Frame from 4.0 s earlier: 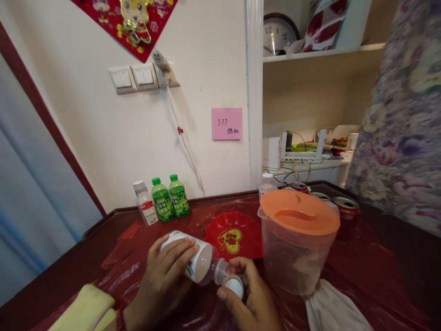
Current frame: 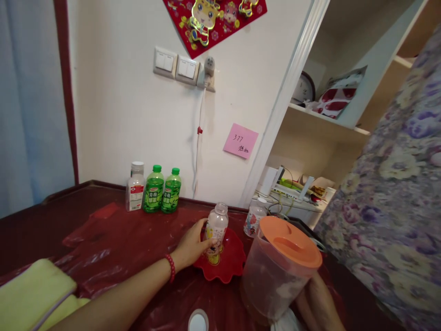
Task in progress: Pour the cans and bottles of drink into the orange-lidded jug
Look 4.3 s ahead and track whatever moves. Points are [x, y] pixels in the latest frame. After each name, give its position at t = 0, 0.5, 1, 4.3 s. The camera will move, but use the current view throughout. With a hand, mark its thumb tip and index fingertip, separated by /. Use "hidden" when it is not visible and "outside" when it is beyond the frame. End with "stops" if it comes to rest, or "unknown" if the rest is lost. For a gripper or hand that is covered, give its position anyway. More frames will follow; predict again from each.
clear plastic bottle with white and yellow label: [216, 230] [216, 231] [215, 231] [224, 236]
clear jug with orange lid: [278, 269] [273, 265] [281, 231] hidden
left hand: [214, 240]/[213, 222] [212, 241]/[212, 223] [212, 242]/[212, 223] [222, 250]/[223, 227]
right hand: [296, 256]/[285, 242] [302, 241]/[292, 240] [311, 205]/[309, 221] unknown

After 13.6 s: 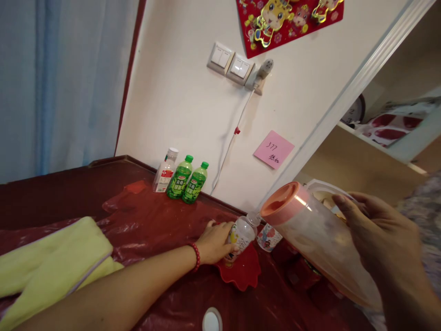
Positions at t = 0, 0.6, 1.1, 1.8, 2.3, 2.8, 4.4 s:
clear jug with orange lid: [319, 240] [319, 241] [318, 238] [328, 246] [382, 270] [377, 313] [353, 330]
left hand: [237, 247]/[239, 230] [237, 248]/[238, 230] [236, 248]/[238, 230] [236, 246]/[239, 229] [234, 242]/[237, 226] [237, 239]/[239, 222] [245, 238]/[242, 221]
right hand: [336, 197]/[338, 196] [336, 196]/[338, 196] [335, 196]/[335, 195] [327, 208]/[325, 209] [360, 247]/[347, 251] [348, 273]/[326, 282] [342, 293]/[311, 275]

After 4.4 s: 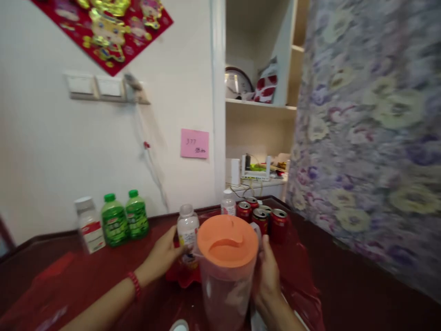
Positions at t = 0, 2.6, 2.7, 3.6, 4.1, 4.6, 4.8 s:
clear plastic bottle with white and yellow label: [188, 234] [158, 236] [160, 234] [166, 236] [164, 238] [163, 239] [159, 236]
white bottle cap: [179, 326] hidden [163, 235] [156, 212] [167, 215] [171, 216] [164, 214]
clear jug with orange lid: [227, 273] [150, 287] stops
left hand: [190, 243]/[188, 228] [157, 248]/[154, 227] [158, 250]/[157, 229] [162, 260]/[163, 231] [162, 261]/[164, 230] [162, 262]/[161, 233] [158, 259]/[158, 232]

